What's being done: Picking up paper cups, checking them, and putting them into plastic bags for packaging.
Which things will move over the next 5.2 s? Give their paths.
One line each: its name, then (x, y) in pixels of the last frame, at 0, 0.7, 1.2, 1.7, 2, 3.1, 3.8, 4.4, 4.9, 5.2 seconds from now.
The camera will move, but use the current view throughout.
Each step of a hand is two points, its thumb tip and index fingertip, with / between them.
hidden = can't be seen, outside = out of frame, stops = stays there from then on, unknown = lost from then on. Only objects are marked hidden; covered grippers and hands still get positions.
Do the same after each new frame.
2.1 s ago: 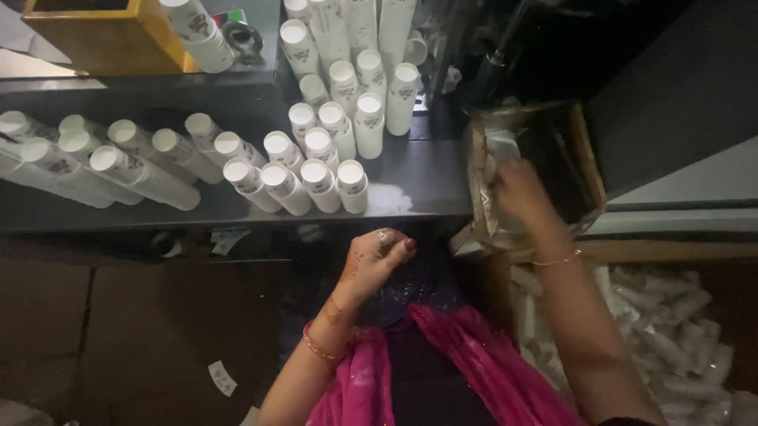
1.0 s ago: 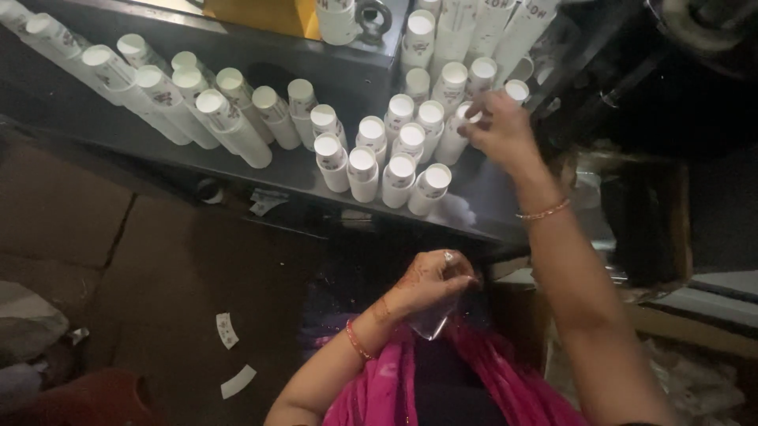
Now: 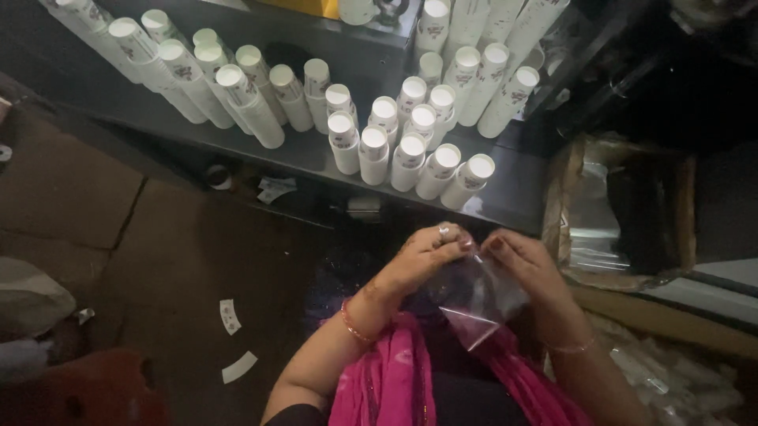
clear plastic bag: (476, 296) (487, 178) (459, 246) (458, 303) (583, 323) hidden hidden hidden hidden hidden
clear plastic bag: hidden hidden hidden hidden hidden (610, 225) (475, 282) (513, 325) (533, 292) (569, 297)
stack of white paper cups: (467, 182) (475, 172) (459, 242) (457, 307) (583, 326) hidden hidden hidden hidden hidden
stack of white paper cups: (508, 102) (508, 102) (508, 102) (508, 102) (508, 102) (508, 102) (508, 102) (478, 183) (478, 176) (478, 176)
left hand: (466, 248)/(469, 251) (459, 177)/(462, 173) (440, 216)/(442, 206) (490, 272)/(487, 257) (483, 271)/(489, 264) (534, 206)/(523, 215) (487, 229)/(481, 237) (480, 271)/(486, 269) (479, 231)/(485, 226) (509, 278)/(503, 272)
right hand: (496, 244)/(490, 258) (490, 140)/(487, 139) (462, 193)/(463, 190) (503, 250)/(506, 249) (584, 296)/(592, 287) (625, 249)/(617, 247) (540, 119)/(552, 105) (493, 190)/(503, 172) (525, 243)/(513, 255) (486, 228)/(493, 231)

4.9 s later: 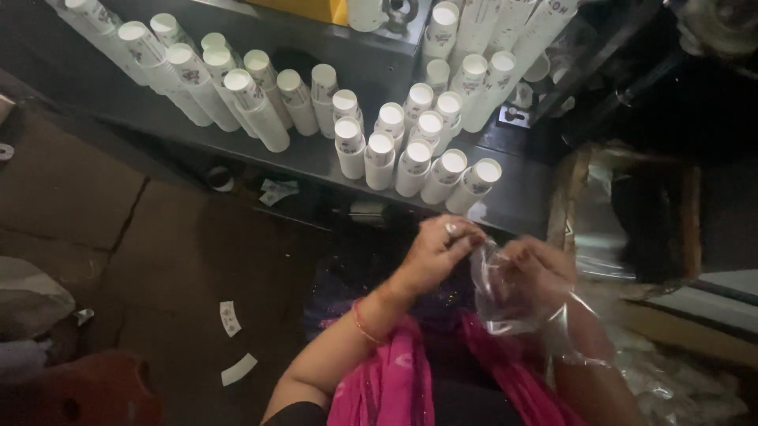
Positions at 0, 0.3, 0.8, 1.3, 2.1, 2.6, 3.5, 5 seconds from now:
clear plastic bag: (523, 302) (559, 308) (540, 167) (467, 308) hidden hidden hidden hidden
stack of white paper cups: (473, 186) (473, 186) (476, 197) (468, 304) hidden hidden hidden hidden
stack of white paper cups: (443, 176) (443, 176) (443, 176) (443, 176) (444, 182) (436, 189) stops
stack of white paper cups: (489, 90) (489, 90) (489, 90) (489, 90) (489, 90) (489, 90) (489, 183) (498, 218)
left hand: (471, 240)/(477, 235) (501, 288)/(495, 281) (453, 210)/(456, 204) (471, 219)/(473, 212) (439, 201)/(439, 190) (417, 176)/(416, 170) (465, 233)/(458, 225) (487, 248)/(475, 221)
right hand: (516, 254)/(505, 265) (479, 237)/(487, 240) (493, 175)/(490, 173) (473, 254)/(469, 246) (578, 292)/(582, 284) (443, 188)/(454, 178) (514, 180)/(513, 155) (499, 215)/(512, 201)

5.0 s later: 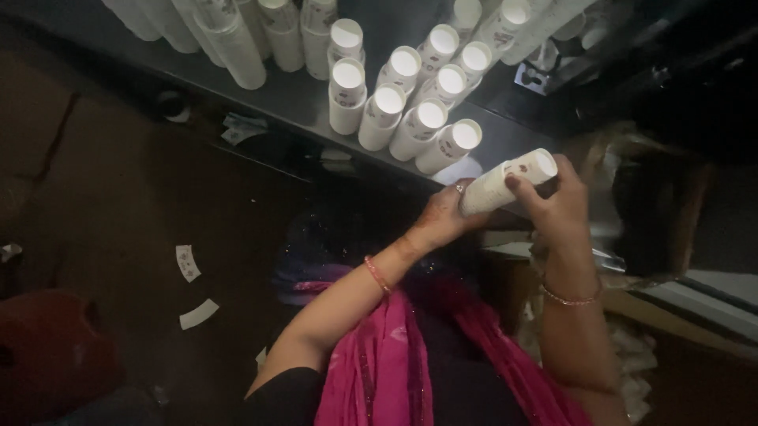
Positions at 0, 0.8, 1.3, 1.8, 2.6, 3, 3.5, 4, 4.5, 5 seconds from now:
stack of white paper cups: (507, 182) (540, 218) (531, 225) (565, 193) (493, 171) (480, 162) (488, 165) (488, 128) stops
stack of white paper cups: (501, 26) (501, 26) (501, 26) (501, 26) (501, 26) (501, 26) (501, 26) (527, 19) (524, 151) (503, 174)
left hand: (489, 213)/(478, 182) (494, 239)/(492, 216) (504, 252)/(496, 220) (497, 230)/(488, 207) (452, 190)/(454, 187) (456, 185)/(450, 184) (475, 181)/(470, 191) (491, 195)/(478, 197) (474, 195)/(465, 192) (469, 200)/(459, 180)
right hand: (511, 179)/(526, 165) (547, 218)/(573, 190) (521, 242)/(545, 205) (576, 194)/(618, 163) (488, 188)/(502, 152) (481, 183)/(491, 147) (489, 177)/(500, 146) (513, 28)/outside (540, 154)/(549, 122) (502, 192)/(518, 154)

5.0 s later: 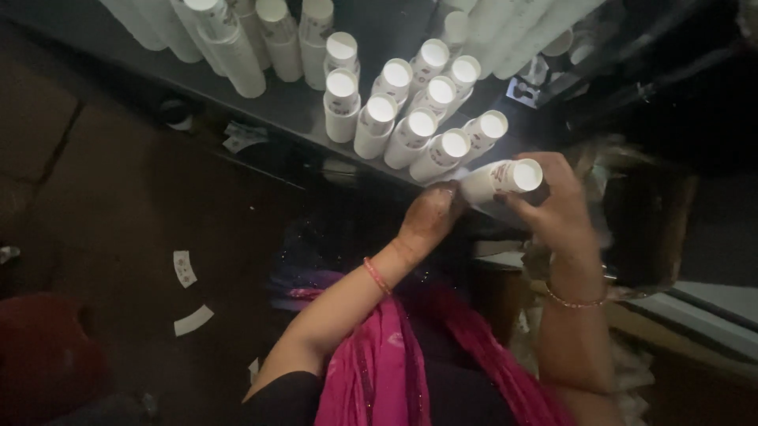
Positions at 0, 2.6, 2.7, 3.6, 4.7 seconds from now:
stack of white paper cups: (500, 181) (504, 126) stops
tall stack of white paper cups: hidden hidden hidden (537, 174) (532, 155)
left hand: (467, 207)/(458, 187) (497, 185)/(498, 178) (506, 184)/(504, 183) (477, 203)/(469, 173) (467, 185)/(460, 185)

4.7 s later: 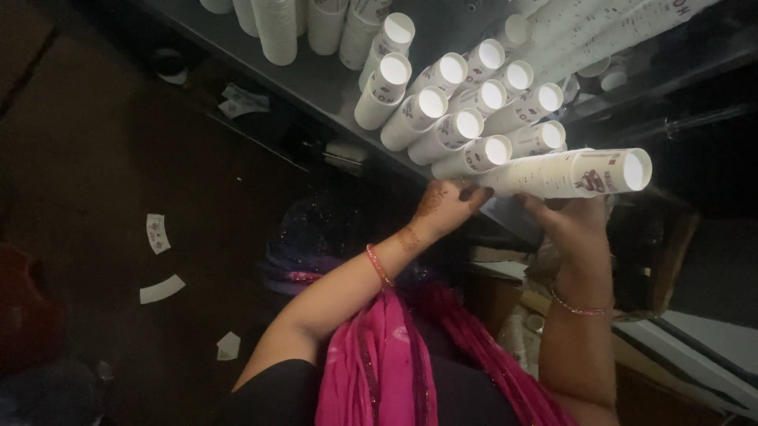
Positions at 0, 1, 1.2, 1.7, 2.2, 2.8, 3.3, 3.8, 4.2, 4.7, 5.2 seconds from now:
tall stack of white paper cups: (563, 174) (601, 196) (593, 191) (543, 172) (547, 171) (588, 175) (594, 146) (643, 163) (507, 189) (512, 174) (514, 170)
left hand: (490, 193)/(480, 192) (477, 214)/(469, 216) (479, 212)/(470, 212) (466, 210)/(458, 210) (460, 199)/(482, 183) (470, 204)/(492, 190) (473, 214)/(481, 204) (469, 205)/(474, 200) (450, 193)/(454, 190) (471, 189)/(462, 185) (487, 193)/(474, 190)
right hand: (517, 195)/(539, 166) (559, 203)/(604, 171) (549, 201)/(592, 162) (510, 195)/(534, 158) (510, 191)/(529, 160) (526, 184)/(554, 150) (549, 168)/(567, 145) (565, 183)/(587, 158) (478, 210)/(487, 189) (497, 196)/(507, 172) (498, 182)/(539, 160)

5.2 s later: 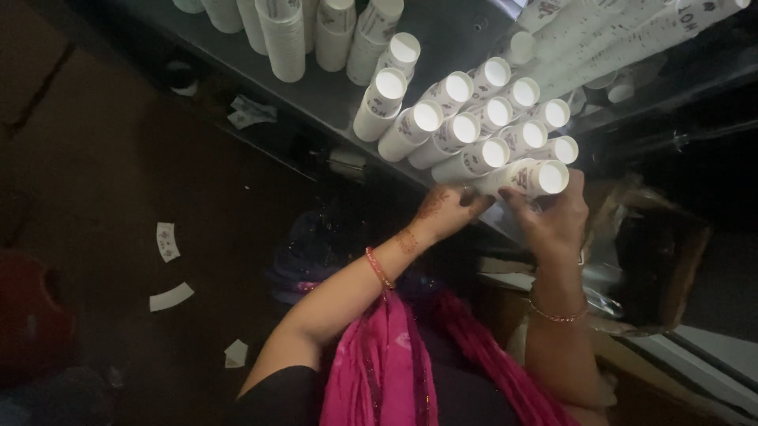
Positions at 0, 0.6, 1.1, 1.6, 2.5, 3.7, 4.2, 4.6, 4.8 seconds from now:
tall stack of white paper cups: (519, 179) (556, 225) (485, 200) (544, 213) (551, 262) (498, 257) (513, 255) (626, 234) (605, 239)
stack of white paper cups: (282, 38) (282, 38) (287, 4) (394, 184) (462, 303) (453, 308) (449, 310) (451, 303) (453, 302)
left hand: (492, 201)/(479, 198) (437, 194)/(430, 201) (305, 54)/(280, 40) (382, 230)/(377, 192) (470, 279)/(480, 280) (456, 288)/(466, 287) (457, 298)/(467, 290) stops
right hand: (503, 189)/(543, 169) (525, 231)/(550, 202) (468, 211)/(490, 188) (528, 224)/(537, 198) (542, 274)/(553, 239) (500, 285)/(488, 248) (497, 281)/(496, 253) (644, 241)/(613, 217) (604, 240)/(605, 221)

